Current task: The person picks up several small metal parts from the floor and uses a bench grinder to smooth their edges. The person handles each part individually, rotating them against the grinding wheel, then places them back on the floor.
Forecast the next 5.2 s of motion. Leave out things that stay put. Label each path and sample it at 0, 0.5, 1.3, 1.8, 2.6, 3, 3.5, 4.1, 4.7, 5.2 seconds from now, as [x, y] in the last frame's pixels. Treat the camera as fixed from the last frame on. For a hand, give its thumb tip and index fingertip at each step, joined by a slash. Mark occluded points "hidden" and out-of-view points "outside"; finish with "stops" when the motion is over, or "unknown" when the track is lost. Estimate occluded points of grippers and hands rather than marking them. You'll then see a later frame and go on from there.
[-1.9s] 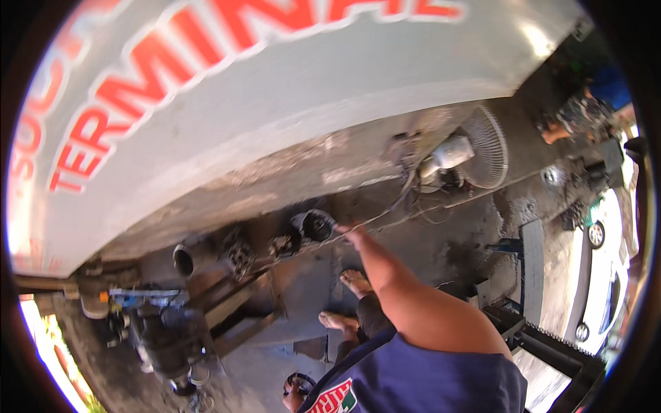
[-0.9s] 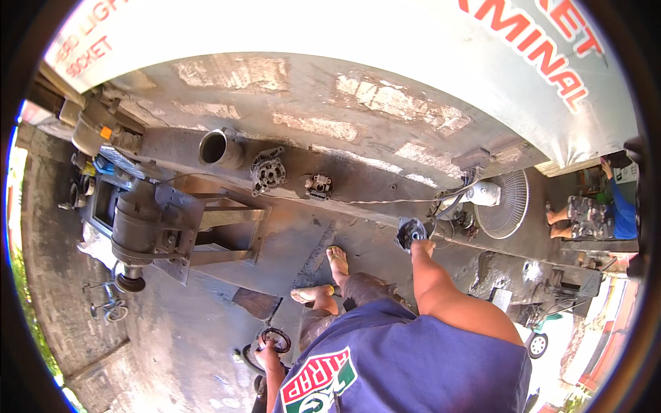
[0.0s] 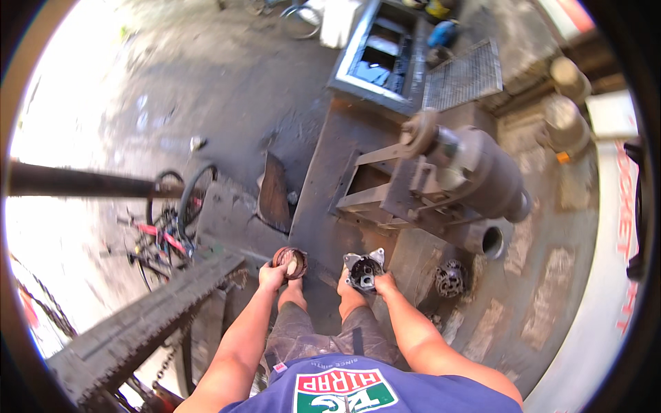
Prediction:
copper-wound stator ring: [290, 262] [302, 257] [305, 243] stops
silver alternator rear housing: [365, 272] [335, 234] [327, 236] [327, 236] [327, 236] [329, 238] [343, 256] [338, 241] [363, 258] [363, 258]
left hand: [285, 267]/[280, 262] [298, 267]/[292, 263] [296, 277]/[286, 272] [277, 333]/[268, 330] [233, 294]/[225, 280] [228, 298]/[223, 289] [232, 299]/[228, 290] [231, 299]/[226, 291] stops
right hand: [376, 277]/[384, 271] [343, 243]/[342, 241] [346, 258]/[351, 253] [376, 279]/[378, 274] [339, 244]/[350, 229] [336, 231]/[335, 225] [352, 252]/[354, 246] [340, 242]/[345, 242] [408, 286]/[420, 278] [451, 285]/[444, 264]

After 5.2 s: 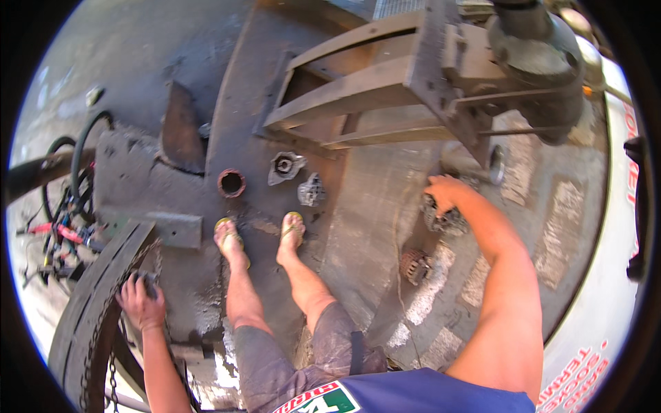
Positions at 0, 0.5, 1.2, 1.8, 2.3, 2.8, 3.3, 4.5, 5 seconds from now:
large vented alternator housing: [442, 213] [432, 223] [241, 136] [251, 153] stops
left hand: [151, 288]/[140, 278] [156, 288]/[144, 278] [159, 297]/[147, 287] [163, 291]/[146, 278] [320, 293]/[323, 259] [355, 359]/[362, 340] outside outside/[355, 405] outside/[350, 406]
right hand: [441, 217]/[426, 191] [439, 238]/[424, 209] [257, 129]/[252, 129] [294, 221]/[303, 209] [320, 378]/[317, 376] [226, 391]/[220, 387] [250, 400]/[243, 394] outside/[248, 412] outside/[263, 412]

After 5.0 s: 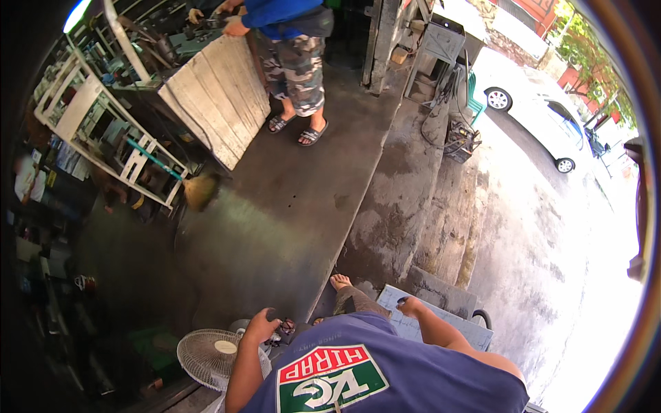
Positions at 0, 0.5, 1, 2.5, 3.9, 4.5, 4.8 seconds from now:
black round alternator cover: hidden hidden hidden [289, 379] outside outside outside
reddish rectifier assembly: [286, 328] [286, 328] [286, 328] [286, 328] [300, 336] outside outside
left hand: [278, 321]/[270, 310] [306, 370]/[296, 365] [354, 397]/[347, 396] [304, 361]/[303, 351] [362, 397]/[356, 387] outside outside
right hand: [395, 308]/[398, 303] [391, 263]/[391, 258] [328, 312]/[326, 296] [313, 349]/[299, 356] [310, 330]/[295, 320] outside outside

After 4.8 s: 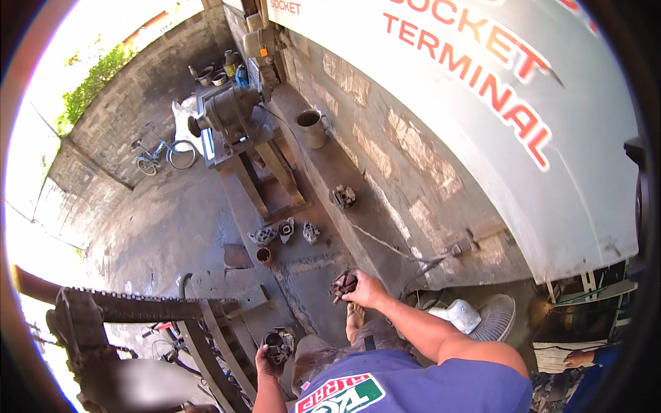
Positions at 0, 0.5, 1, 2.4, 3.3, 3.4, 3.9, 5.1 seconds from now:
black round alternator cover: [278, 346] [266, 242] [322, 170] [333, 162] stops
reddish rectifier assembly: [344, 284] [337, 180] [344, 174] stops
small metal bearing retainer plate: hidden hidden hidden [246, 205] [164, 237] [171, 237] [166, 238] [206, 147]
left hand: [266, 348]/[273, 339] [260, 241]/[264, 235] [321, 170]/[319, 165] [251, 211]/[255, 214] [178, 239]/[178, 240] [183, 239]/[183, 240] [167, 235]/[175, 234] [206, 150]/[212, 150]
right hand: [344, 299]/[358, 281] [337, 195]/[352, 183] [343, 187]/[356, 176] [251, 195]/[254, 204] [257, 147]/[264, 147] [257, 144]/[266, 145] [259, 140]/[271, 139] [203, 148]/[211, 152]

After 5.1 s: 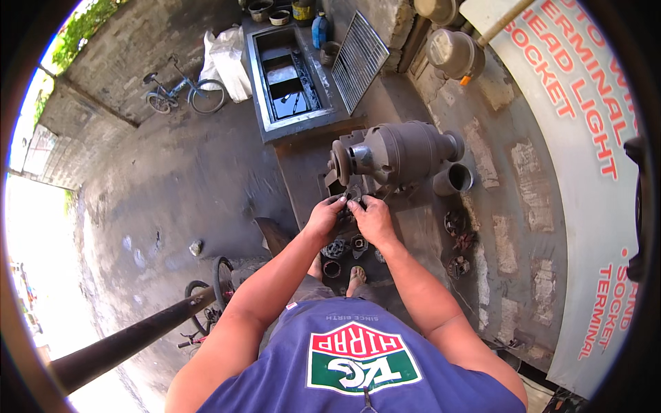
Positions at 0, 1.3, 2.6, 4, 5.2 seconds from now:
small metal bearing retainer plate: [352, 199] [350, 196] [355, 202] [352, 198] [363, 278]
left hand: [344, 197]/[351, 197] [345, 196]/[354, 196] [351, 206]/[356, 203] [350, 204]/[355, 204] [308, 312]/[299, 308]
right hand: [350, 203]/[357, 207] [348, 196]/[357, 201] [354, 208]/[355, 207] [353, 204]/[355, 209] [367, 275]/[369, 277]

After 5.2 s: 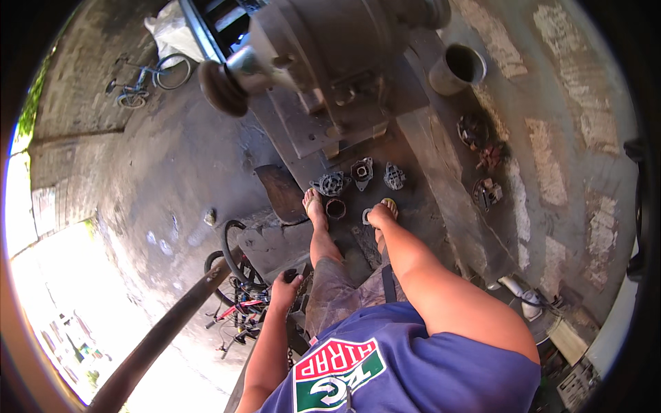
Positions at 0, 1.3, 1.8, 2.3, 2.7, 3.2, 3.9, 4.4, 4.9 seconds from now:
dark grooved pulley: hidden [468, 129] [481, 125] [289, 171] [275, 129] [285, 126] [282, 129] [282, 140] [280, 130]
left hand: [300, 276]/[293, 271] [290, 270]/[279, 263] [312, 260]/[303, 251] [282, 174]/[296, 159] [265, 130]/[284, 124] [273, 124]/[290, 128] [270, 129]/[289, 129] [271, 147]/[282, 129] [269, 126]/[287, 129]
right hand: [372, 213]/[376, 214] [459, 132]/[473, 130] [480, 125]/[477, 121] [291, 196]/[299, 163] [271, 146]/[272, 130] [268, 137]/[272, 125] [271, 142]/[272, 124] [280, 157]/[285, 134] [265, 141]/[268, 128]

